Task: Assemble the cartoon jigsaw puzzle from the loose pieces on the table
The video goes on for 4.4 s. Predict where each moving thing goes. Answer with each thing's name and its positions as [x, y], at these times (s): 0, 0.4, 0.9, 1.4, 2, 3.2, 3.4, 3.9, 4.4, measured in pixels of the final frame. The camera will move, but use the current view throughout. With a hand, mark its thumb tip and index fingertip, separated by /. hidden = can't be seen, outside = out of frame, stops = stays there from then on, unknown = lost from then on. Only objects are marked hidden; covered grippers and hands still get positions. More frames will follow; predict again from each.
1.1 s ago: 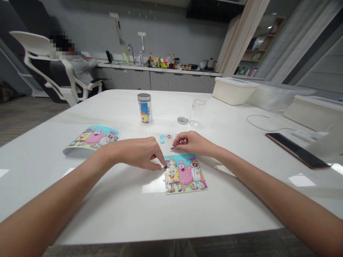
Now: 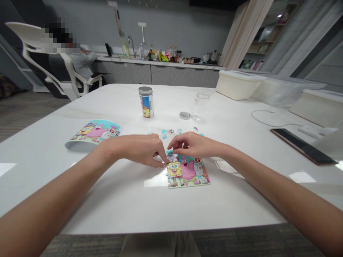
green and turquoise puzzle piece: hidden [150, 132] [150, 132] [150, 132] [150, 132] [150, 132] [153, 135] [160, 140] [162, 143]
left hand: [162, 165]/[168, 170] [162, 165]/[169, 169] [160, 164]/[167, 170] [161, 165]/[169, 171] [164, 160]/[168, 153] [169, 159]/[170, 154] [168, 152]/[170, 149] [156, 132]/[154, 133] [161, 148]/[158, 142]
right hand: [177, 152]/[169, 152] [176, 155]/[167, 153] [177, 161]/[171, 161] [179, 163]/[175, 167] [179, 131]/[179, 139] [195, 127]/[193, 127] [195, 133]/[190, 133] [194, 138]/[192, 136] [189, 140]/[187, 133]

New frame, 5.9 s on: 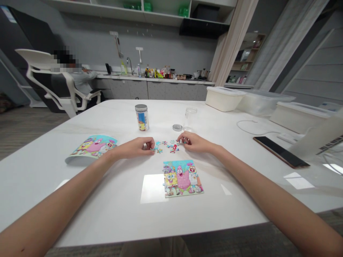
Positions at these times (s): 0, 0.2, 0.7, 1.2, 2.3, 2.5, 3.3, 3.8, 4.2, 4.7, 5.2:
green and turquoise puzzle piece: [153, 149] [154, 145] stops
left hand: [155, 153]/[152, 150] [158, 146]/[155, 146] [153, 137]/[153, 137] [156, 142]/[154, 138] [157, 143]/[157, 138] [158, 145]/[154, 140] [157, 138]/[154, 140] [157, 141]/[155, 139] [158, 145]/[155, 140] [156, 140]/[154, 139] [155, 140]/[154, 138]
right hand: [187, 146]/[178, 143] [188, 145]/[178, 142] [185, 145]/[180, 144] [178, 143]/[177, 138] [180, 145]/[178, 138] [178, 144]/[178, 139] [178, 142]/[176, 139] [179, 146]/[180, 141] [178, 141]/[175, 139] [177, 142]/[176, 141] [177, 144]/[176, 141]

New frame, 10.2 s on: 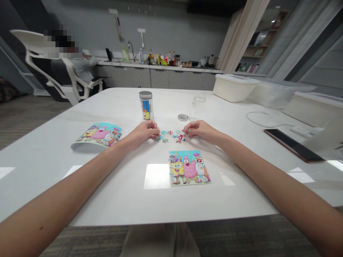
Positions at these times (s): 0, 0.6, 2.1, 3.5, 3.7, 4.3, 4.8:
left hand: [161, 132]/[157, 130] [161, 131]/[159, 128] [155, 131]/[159, 131] [157, 133]/[161, 131] [157, 133]/[160, 131] [159, 134]/[163, 130] [160, 135]/[164, 132]
right hand: [186, 135]/[184, 133] [185, 136]/[181, 134] [177, 135]/[184, 135] [180, 133]/[180, 128] [180, 134]/[181, 130] [177, 133]/[183, 128] [177, 133]/[178, 129]

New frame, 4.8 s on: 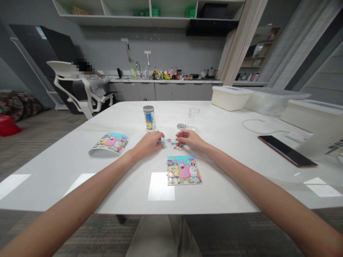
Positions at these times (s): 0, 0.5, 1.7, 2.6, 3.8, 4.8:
left hand: [161, 143]/[164, 139] [162, 143]/[165, 140] [155, 140]/[161, 137] [158, 142]/[159, 138] [162, 141]/[159, 134] [164, 139]/[160, 135]
right hand: [175, 140]/[176, 137] [178, 145]/[178, 145] [179, 140]/[179, 139] stops

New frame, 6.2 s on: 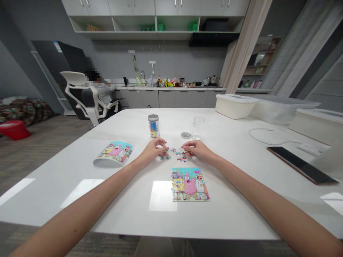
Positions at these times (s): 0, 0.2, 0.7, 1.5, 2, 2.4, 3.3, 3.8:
dark blue and white puzzle piece: hidden hidden [183, 152] [194, 146] [194, 145] hidden hidden hidden
left hand: [170, 149]/[166, 144] [169, 146]/[166, 144] [169, 146]/[167, 148] [168, 149]/[166, 146] [164, 149]/[161, 146] stops
right hand: [181, 149]/[181, 149] [181, 152]/[181, 151] [182, 152]/[183, 148] [198, 146]/[193, 143] [203, 155]/[200, 150] [200, 155]/[192, 151] [195, 155]/[186, 155] [191, 155]/[186, 154]

